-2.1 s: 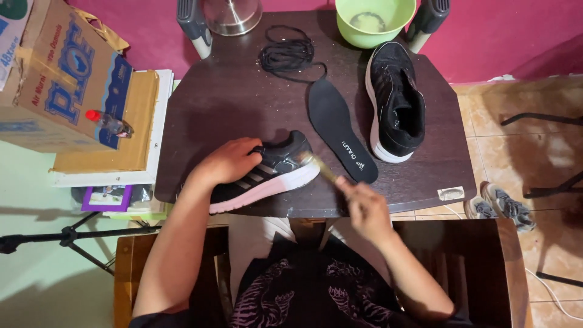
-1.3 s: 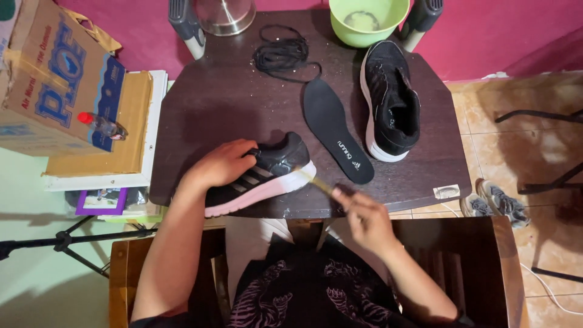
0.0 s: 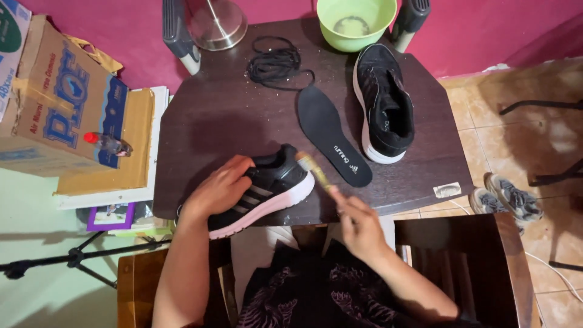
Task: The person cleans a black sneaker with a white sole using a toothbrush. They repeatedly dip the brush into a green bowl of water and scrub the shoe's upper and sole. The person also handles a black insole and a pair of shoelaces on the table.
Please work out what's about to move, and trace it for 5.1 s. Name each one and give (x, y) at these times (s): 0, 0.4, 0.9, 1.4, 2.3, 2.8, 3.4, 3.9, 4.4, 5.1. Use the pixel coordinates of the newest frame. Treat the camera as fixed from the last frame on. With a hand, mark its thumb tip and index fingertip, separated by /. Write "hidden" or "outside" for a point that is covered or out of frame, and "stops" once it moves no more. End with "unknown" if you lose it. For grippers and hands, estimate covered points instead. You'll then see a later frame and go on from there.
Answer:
yellow toothbrush: (322, 179) (322, 178) (320, 180) (324, 171) (316, 179) (320, 173) (300, 204) (304, 196) (324, 180) (307, 200)
left hand: (250, 181)/(252, 169) (268, 200)/(255, 173) (268, 199)/(253, 177) (270, 203)/(255, 181) (271, 203)/(256, 181) (273, 204)/(256, 191) (273, 206)/(256, 191) (274, 207)/(255, 190) (269, 199)/(252, 180) (267, 192)/(249, 173)
right hand: (343, 213)/(329, 193) (340, 216)/(329, 193) (335, 216)/(326, 192) (340, 209)/(332, 183) (339, 214)/(326, 194) (342, 207)/(329, 179) (333, 226)/(317, 212) (332, 224)/(318, 206) (341, 216)/(336, 192) (325, 233)/(319, 212)

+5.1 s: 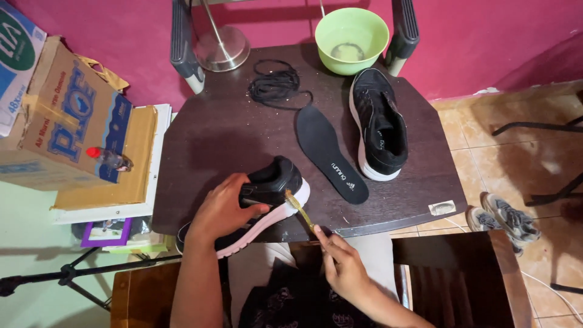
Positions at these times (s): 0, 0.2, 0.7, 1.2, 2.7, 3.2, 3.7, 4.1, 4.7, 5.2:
black sneaker with white sole: (248, 207) (247, 206) (248, 207) (247, 205) (248, 210) (246, 209) (231, 197) (233, 191) stops
yellow toothbrush: (305, 216) (311, 194) (316, 192) (315, 206) (316, 185) (286, 215) (364, 166) (311, 189) (306, 195) (300, 201)
left hand: (267, 206)/(250, 188) (266, 205)/(249, 185) (266, 206)/(248, 183) (266, 204)/(250, 191) (269, 212)/(251, 192) (271, 211)/(243, 199) (252, 206)/(237, 186) (270, 198)/(256, 176) (280, 188)/(275, 181) (277, 191)/(276, 181)
right hand: (323, 249)/(317, 228) (326, 233)/(325, 207) (331, 228)/(325, 202) (330, 245)/(325, 219) (332, 224)/(326, 198) (312, 251)/(300, 224) (370, 205)/(369, 178) (321, 232)/(321, 203) (316, 239)/(313, 204) (313, 249)/(310, 214)

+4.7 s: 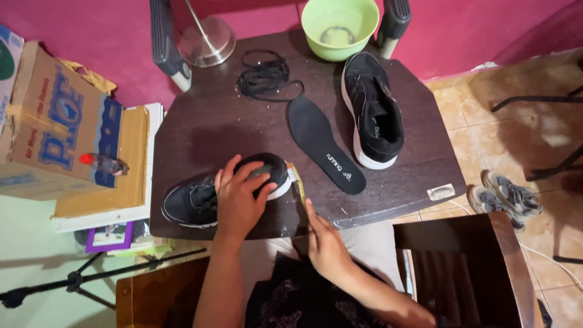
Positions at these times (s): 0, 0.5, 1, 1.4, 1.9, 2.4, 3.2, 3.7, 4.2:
black sneaker with white sole: (227, 191) (227, 190) (228, 191) (228, 190) (238, 175) (237, 175) (244, 177) (243, 179) (244, 174)
yellow toothbrush: (301, 190) (295, 196) (302, 193) (295, 205) (310, 205) (301, 206) (366, 31) (353, 35) (372, 34)
left hand: (274, 185)/(268, 177) (271, 187)/(269, 177) (269, 188)/(271, 179) (268, 188)/(269, 177) (257, 196)/(267, 195) (276, 205)/(271, 194) (265, 227)/(248, 207) (270, 231)/(248, 208) (241, 229)/(232, 211)
right hand: (314, 233)/(308, 198) (311, 243)/(306, 208) (314, 235)/(310, 201) (311, 246)/(305, 215) (325, 248)/(319, 215) (316, 251)/(313, 218) (383, 53)/(363, 34) (364, 41)/(368, 36) (383, 38)/(374, 18)

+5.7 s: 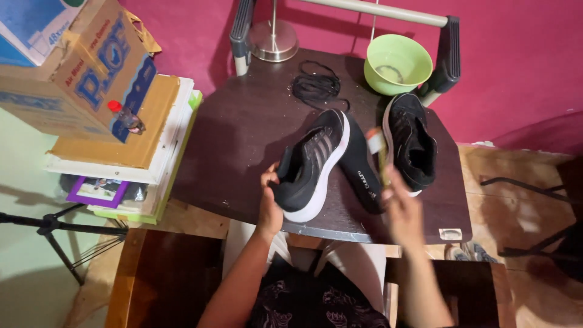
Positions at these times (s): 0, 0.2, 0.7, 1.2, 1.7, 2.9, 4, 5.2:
black sneaker with white sole: (312, 166) (316, 167) (313, 174) (316, 173) (319, 175) (323, 179) (317, 172) (312, 169)
yellow toothbrush: (382, 161) (348, 193) (327, 180) (306, 205) (320, 186) (352, 186) (327, 197) (337, 185)
left hand: (264, 189)/(275, 183) (271, 195)/(275, 179) (278, 192)/(270, 179) (276, 188)/(269, 176) (282, 193)/(274, 179) (298, 217)/(280, 196) (276, 191)/(267, 179) (267, 186)/(263, 177)
right hand: (389, 191)/(389, 169) (355, 220)/(351, 201) (346, 207)/(332, 191) (333, 229)/(318, 222) (337, 219)/(324, 204) (364, 215)/(352, 195) (349, 227)/(335, 211) (359, 214)/(346, 199)

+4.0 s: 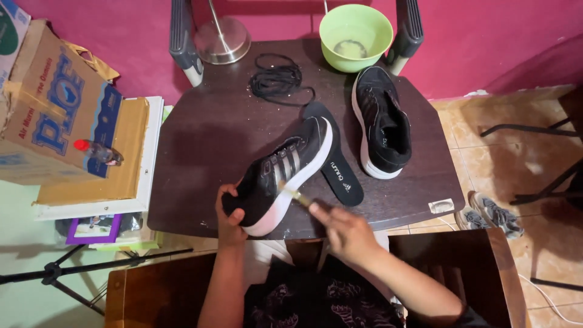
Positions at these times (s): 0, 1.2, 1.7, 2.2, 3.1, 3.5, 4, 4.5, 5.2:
yellow toothbrush: (302, 199) (312, 183) (298, 193) (305, 178) (277, 204) (331, 149) (296, 179) (290, 167) (301, 147)
left hand: (242, 207)/(234, 194) (235, 202)/(232, 191) (233, 198)/(232, 190) (234, 196)/(233, 189) (232, 193)/(234, 185) (229, 194)/(234, 186) (230, 193)/(236, 182) stops
right hand: (330, 224)/(312, 212) (339, 207)/(323, 195) (323, 217)/(306, 205) (319, 205)/(304, 188) (306, 220)/(287, 212) (344, 166)/(344, 157) (323, 174)/(315, 173) (303, 153)/(300, 156) (324, 135)/(318, 136)

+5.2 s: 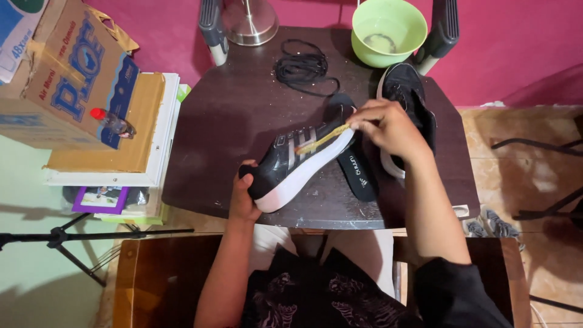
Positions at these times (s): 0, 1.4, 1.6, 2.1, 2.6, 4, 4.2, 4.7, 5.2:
yellow toothbrush: (329, 137) (314, 168) (308, 172) (309, 165) (334, 153) (338, 170) (324, 182) (352, 136) (349, 138)
right hand: (354, 127)/(348, 127) (334, 158)/(329, 161) (328, 165)/(324, 168) (333, 174)/(330, 178) (354, 172)/(349, 172) (362, 194)/(356, 192) (360, 195)/(350, 189) (387, 120)/(375, 122) (376, 125)/(365, 125)

